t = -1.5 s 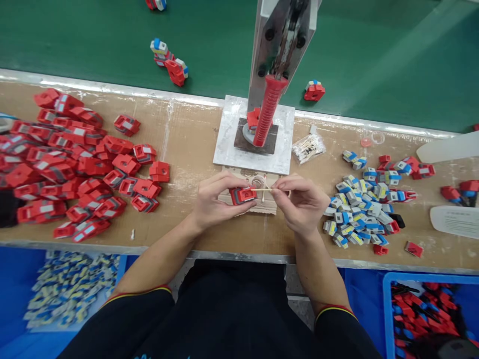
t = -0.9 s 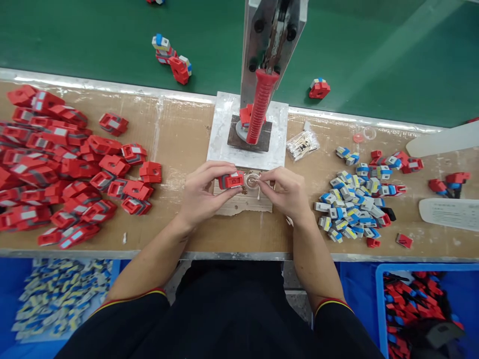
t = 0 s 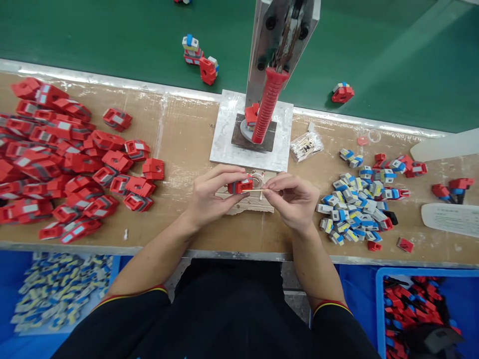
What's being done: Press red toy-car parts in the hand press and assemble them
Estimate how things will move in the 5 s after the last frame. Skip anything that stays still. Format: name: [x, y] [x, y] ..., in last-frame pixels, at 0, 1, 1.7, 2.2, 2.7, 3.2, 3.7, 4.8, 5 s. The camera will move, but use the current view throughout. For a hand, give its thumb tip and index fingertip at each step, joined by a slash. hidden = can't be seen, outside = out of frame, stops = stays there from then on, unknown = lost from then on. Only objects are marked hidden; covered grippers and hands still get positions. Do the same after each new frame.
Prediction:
red toy-car body: [240, 185] [222, 169] [226, 175] [235, 185] [236, 184] [234, 183] [235, 185] [260, 220] [264, 226]
white, blue and yellow toy-car part: hidden hidden [333, 192] [268, 183] [258, 183] [246, 191] [246, 200] [264, 240] [267, 245]
thin wooden swab: [257, 189] [268, 189] stops
left hand: [251, 192]/[252, 178] [225, 182]/[217, 161] [213, 166]/[226, 160] [229, 179]/[235, 172] [233, 184]/[234, 174] [240, 190]/[238, 173] [248, 222]/[238, 174] [267, 249]/[259, 217] [268, 254]/[262, 222]
right hand: [261, 190]/[266, 194] [289, 192]/[288, 171] [322, 198]/[329, 187] [260, 191]/[278, 194] [256, 192]/[263, 179] [241, 200]/[245, 185] [246, 212]/[255, 200] [298, 220]/[253, 216] [304, 218]/[258, 222]

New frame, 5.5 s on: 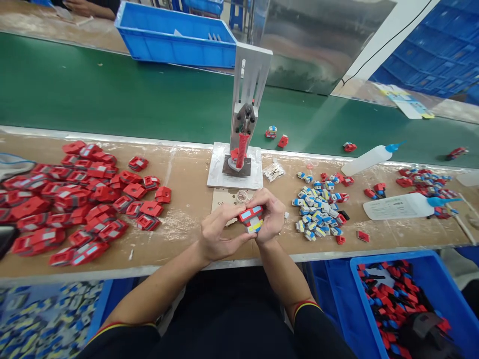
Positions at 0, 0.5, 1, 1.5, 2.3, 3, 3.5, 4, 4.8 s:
red toy-car body: [251, 214] [215, 163] [229, 170] [228, 168] [223, 145] [236, 153] [240, 156] stops
white, blue and yellow toy-car part: [255, 226] [212, 174] [226, 177] [226, 174] [221, 151] [236, 159] hidden hidden hidden
assembled red, white and blue toy car: [234, 155] [234, 155] [234, 155] [234, 155] [292, 173] [271, 148] [316, 150] stops
red hand-press lever: [242, 150] [242, 150] [256, 119] [266, 37] [266, 37] [266, 37] [266, 37] [252, 107] [247, 128]
left hand: [257, 237]/[248, 209] [219, 185]/[218, 162] [226, 184]/[234, 171] [226, 182]/[234, 169] [227, 158]/[223, 141] [233, 163]/[235, 147] [237, 164]/[238, 150] stops
right hand: [272, 197]/[247, 211] [252, 171]/[250, 166] [288, 134]/[252, 108] [249, 160]/[248, 147] [289, 170]/[281, 154] [271, 146]/[263, 138] [274, 66]/[275, 37] [247, 118]/[242, 93] [248, 138]/[238, 120]

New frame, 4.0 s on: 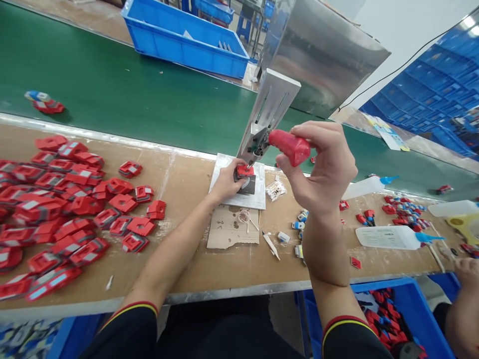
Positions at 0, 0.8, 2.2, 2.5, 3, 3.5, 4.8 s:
red toy-car body: [130, 170] [130, 170] [130, 170] [130, 170] [135, 165] [141, 160] hidden
red hand-press lever: [290, 146] [278, 164] [253, 171] stops
left hand: [244, 180]/[246, 166] [244, 179]/[244, 164] [245, 179]/[245, 167] [244, 179]/[248, 165] [172, 164]/[165, 151] [153, 154]/[141, 148] [246, 247]/[250, 242]
right hand: [281, 155]/[284, 132] [275, 171]/[272, 157] [239, 182]/[242, 184] [249, 187]/[250, 179] [290, 197]/[283, 197] [271, 208]/[265, 211] [252, 223]/[251, 220]

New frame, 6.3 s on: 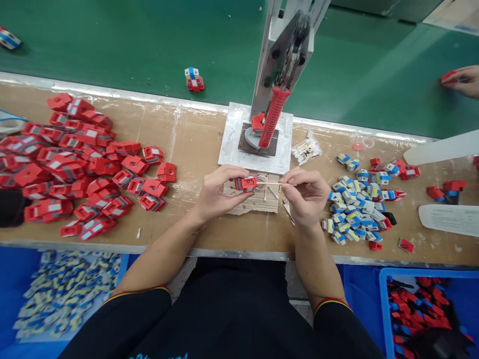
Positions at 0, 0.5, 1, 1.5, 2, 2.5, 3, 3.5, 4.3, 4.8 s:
red toy-car body: [245, 183] [248, 185] [246, 185] [245, 182] [247, 184] [247, 184] [246, 184] [238, 175] [248, 186] [249, 187]
left hand: [254, 192]/[251, 177] [256, 195]/[254, 181] [254, 193]/[252, 180] [252, 191]/[250, 178] [255, 193]/[253, 182] [253, 192]/[254, 181] [250, 190]/[253, 180] [244, 182]/[242, 172] [255, 196]/[253, 181] [255, 196]/[254, 183]
right hand: [283, 184]/[287, 187] [269, 185]/[271, 188] [283, 180]/[286, 185] [267, 181]/[265, 188] [271, 186]/[273, 189] [270, 185]/[272, 190] [275, 183]/[278, 187] [272, 181]/[271, 187] [273, 185]/[276, 188] [268, 183]/[269, 188]

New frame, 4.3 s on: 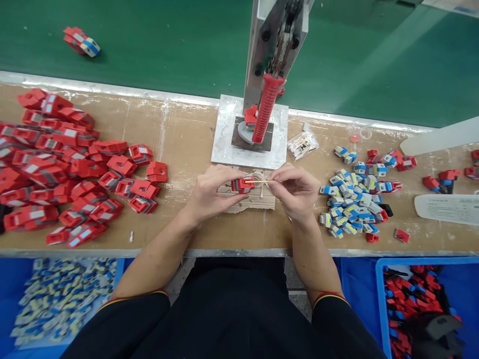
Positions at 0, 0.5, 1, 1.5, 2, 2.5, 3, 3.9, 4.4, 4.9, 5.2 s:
red toy-car body: [242, 184] [243, 185] [240, 184] [240, 183] [228, 173] [220, 158] [226, 166] [233, 174] [237, 178] [255, 209] [258, 209]
white, blue and yellow toy-car part: [341, 152] [341, 152] [341, 152] [341, 152] [341, 152] [343, 150] [300, 165] [241, 177] [239, 192] [257, 225] [261, 225]
thin wooden swab: [259, 182] [257, 181] [260, 179] [269, 179] [268, 188] stops
left hand: [250, 194]/[248, 179] [250, 194]/[249, 180] [248, 190]/[247, 178] [248, 191]/[245, 178] [237, 183]/[230, 165] [230, 173]/[213, 152] [237, 180]/[227, 159] [234, 183]/[237, 172] [247, 203]/[237, 179] [264, 247]/[257, 203] [265, 240]/[258, 203]
right hand: [268, 182]/[271, 185] [263, 181]/[264, 186] [267, 178]/[269, 185] [276, 180]/[278, 186] [343, 169]/[341, 162] [340, 153]/[338, 146] [300, 175]/[307, 155] [234, 190]/[242, 178] [237, 197]/[237, 203] [291, 205]/[254, 201] [285, 197]/[258, 201]

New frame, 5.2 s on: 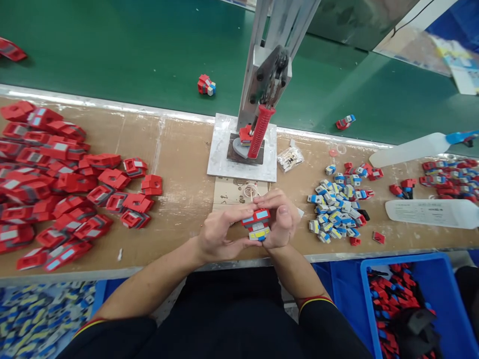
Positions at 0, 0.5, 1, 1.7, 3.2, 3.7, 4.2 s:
red toy-car body: [245, 134] [245, 134] [245, 134] [245, 134] [288, 117] [310, 111] [310, 111]
red toy-car body: [256, 218] [253, 213] [226, 174] [225, 152] [234, 126] [245, 134] [248, 135]
white, blue and yellow toy-car part: hidden hidden hidden hidden [290, 110] [319, 101] [319, 101]
white, blue and yellow toy-car part: [259, 233] [257, 228] [229, 187] [222, 162] [235, 137] [246, 147] [248, 149]
red hand-press lever: [260, 132] [260, 132] [260, 132] outside outside [310, 20] [291, 95]
left hand: [263, 247]/[256, 212] [260, 241]/[253, 208] [233, 197]/[237, 173] [220, 166]/[227, 157] [235, 141]/[234, 116] [244, 147]/[247, 127] [246, 146]/[250, 127]
right hand: [280, 206]/[255, 211] [279, 204]/[252, 209] [276, 170]/[260, 155] unknown

